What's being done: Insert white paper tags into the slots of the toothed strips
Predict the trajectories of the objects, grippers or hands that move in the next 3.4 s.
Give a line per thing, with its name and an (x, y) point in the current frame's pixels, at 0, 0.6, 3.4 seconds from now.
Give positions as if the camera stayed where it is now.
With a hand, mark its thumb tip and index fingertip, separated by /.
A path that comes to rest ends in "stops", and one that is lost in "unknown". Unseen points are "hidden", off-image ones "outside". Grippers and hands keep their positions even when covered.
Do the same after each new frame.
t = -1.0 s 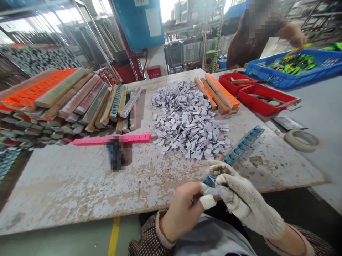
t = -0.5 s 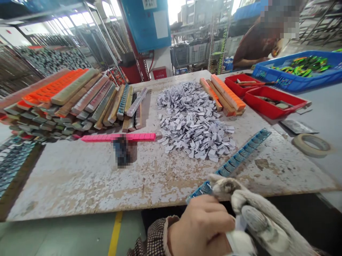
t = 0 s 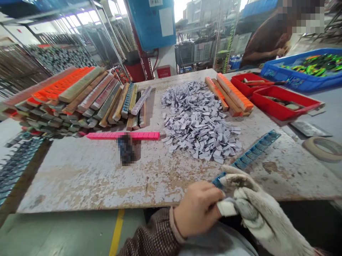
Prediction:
blue toothed strip: (239, 164) (232, 171) (241, 165)
small flat white blade: (230, 202) hidden (234, 210)
left hand: (230, 203)/(219, 203) (177, 158)/(178, 152) (230, 218)/(220, 215)
right hand: (238, 187)/(229, 171) (235, 175)/(234, 176) (245, 193)/(234, 179)

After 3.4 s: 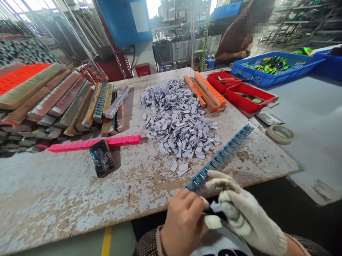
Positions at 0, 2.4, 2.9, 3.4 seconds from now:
blue toothed strip: (218, 161) (204, 179) (204, 179) (203, 181)
small flat white blade: (216, 206) (202, 186) (214, 199) (218, 171)
left hand: (212, 216)/(203, 214) (204, 191)/(190, 205) (213, 202)/(196, 216) (185, 175)/(183, 174)
right hand: (224, 187)/(214, 175) (210, 178)/(200, 168) (227, 188)/(214, 170) (221, 169)/(219, 172)

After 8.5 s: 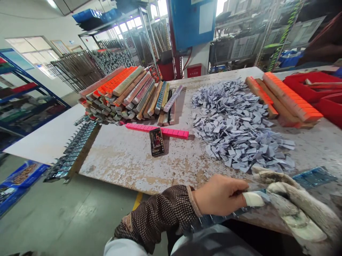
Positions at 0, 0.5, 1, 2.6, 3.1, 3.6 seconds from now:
blue toothed strip: (256, 199) (261, 200) (243, 203) (239, 204) (252, 198) (243, 201)
small flat white blade: hidden hidden hidden (255, 193) (269, 197) (282, 201)
left hand: (263, 205)/(237, 200) (295, 245)/(262, 234) (242, 189)/(238, 186) (252, 197)/(241, 196) (292, 224)/(249, 215) (249, 184)/(247, 178)

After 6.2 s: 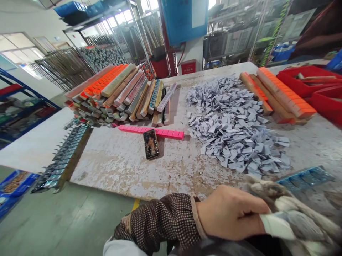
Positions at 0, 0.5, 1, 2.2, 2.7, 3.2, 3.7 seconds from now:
blue toothed strip: (251, 203) (250, 201) (233, 201) (227, 202) (235, 200) (229, 199) (222, 202)
small flat white blade: hidden hidden (289, 186) hidden (255, 199) (254, 203) (280, 205)
left hand: (286, 233)/(256, 228) (265, 219)/(247, 220) (203, 150)/(203, 146) (244, 182)/(240, 173) (246, 199)/(228, 204) (261, 208)/(223, 203) (226, 185)/(223, 182)

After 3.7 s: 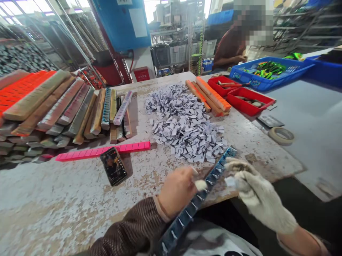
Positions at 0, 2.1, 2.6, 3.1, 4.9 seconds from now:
blue toothed strip: (197, 201) (210, 203) (205, 198) hidden hidden
left hand: (197, 182)/(194, 181) (243, 201)/(224, 205) (215, 189)/(209, 191) (183, 155)/(182, 152) (208, 178)/(202, 177)

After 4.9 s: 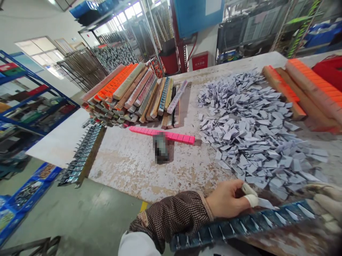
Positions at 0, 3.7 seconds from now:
left hand: (266, 208)/(252, 200) (264, 233)/(267, 218)

